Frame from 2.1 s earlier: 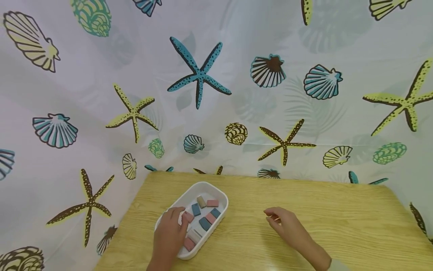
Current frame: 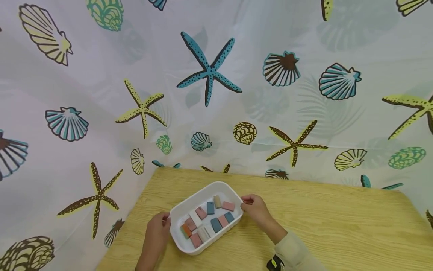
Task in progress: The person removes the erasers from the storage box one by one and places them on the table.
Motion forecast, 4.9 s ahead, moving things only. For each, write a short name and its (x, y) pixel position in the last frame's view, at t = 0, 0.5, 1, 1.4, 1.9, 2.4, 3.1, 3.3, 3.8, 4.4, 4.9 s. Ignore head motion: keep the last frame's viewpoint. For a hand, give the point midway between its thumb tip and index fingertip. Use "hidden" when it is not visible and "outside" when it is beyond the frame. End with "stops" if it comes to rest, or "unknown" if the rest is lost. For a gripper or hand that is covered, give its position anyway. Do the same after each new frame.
white plastic storage box: (206, 218) (214, 220) (231, 227) (242, 232) (256, 236) (266, 231) (269, 221) (268, 219) (267, 214) stops
left hand: (174, 212) (181, 209) (198, 207) (209, 207) (224, 205) (233, 199) (237, 193) (237, 190) (237, 187) (235, 186) (232, 199)
right hand: (241, 199) (250, 209) (269, 226) (280, 238) (293, 248) (304, 245) (306, 233) (305, 229) (303, 224) stops

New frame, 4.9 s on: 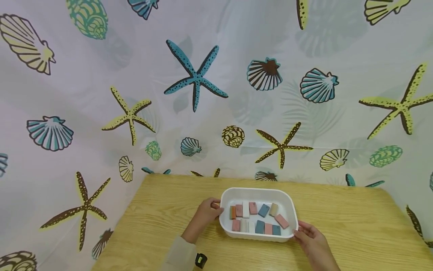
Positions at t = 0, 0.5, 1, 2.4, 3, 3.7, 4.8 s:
pink eraser: (281, 221) (281, 221) (281, 221) hidden hidden (273, 210) (289, 235)
right hand: (292, 221) (294, 218) (278, 203) (274, 212) (274, 209) (269, 203) (284, 224)

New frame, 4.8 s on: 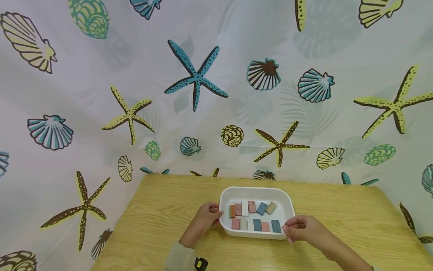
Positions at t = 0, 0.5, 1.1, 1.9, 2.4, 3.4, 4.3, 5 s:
pink eraser: (288, 233) (315, 253) (331, 264) (340, 269) stops
right hand: (282, 223) (309, 240) (323, 251) (334, 255) (331, 247) (287, 201) (269, 204) (274, 202)

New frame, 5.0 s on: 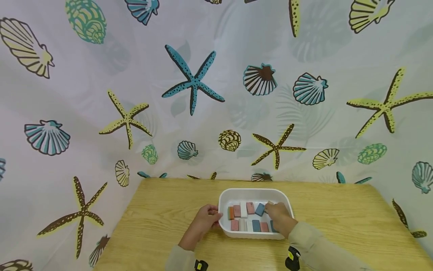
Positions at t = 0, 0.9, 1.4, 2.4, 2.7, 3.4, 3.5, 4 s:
beige eraser: (269, 204) (267, 202) (263, 206) (270, 203) (276, 212) (307, 227) (312, 230) (324, 255)
right hand: (272, 202) (266, 202) (263, 200) (270, 197) (276, 205) (305, 218) (309, 220) (318, 243)

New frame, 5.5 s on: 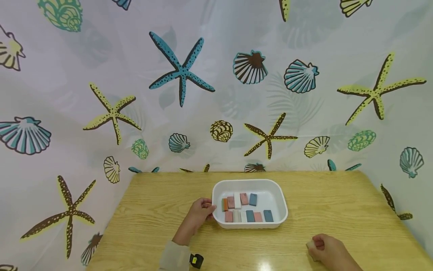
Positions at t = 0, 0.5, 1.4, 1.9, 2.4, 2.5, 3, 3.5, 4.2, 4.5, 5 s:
blue eraser: (269, 216) (269, 216) (269, 216) (267, 217) (265, 217) (265, 217) (264, 212) (261, 205) (259, 211) (264, 218) (297, 241)
right hand: (306, 238) (287, 200) (266, 203) (265, 207) (265, 209) (265, 209) (264, 207) (259, 201) (256, 204) (262, 211) (293, 232)

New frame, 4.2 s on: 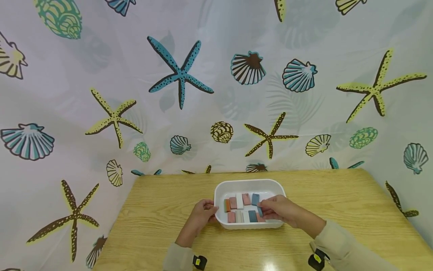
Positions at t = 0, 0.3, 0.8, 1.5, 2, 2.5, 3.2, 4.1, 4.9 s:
blue eraser: (260, 211) (265, 217) (299, 240) (305, 248) (301, 247) (299, 246) (299, 245) (302, 250) hidden
right hand: (257, 204) (264, 211) (295, 232) (301, 241) (298, 244) (296, 245) (296, 240) (266, 203) (261, 199)

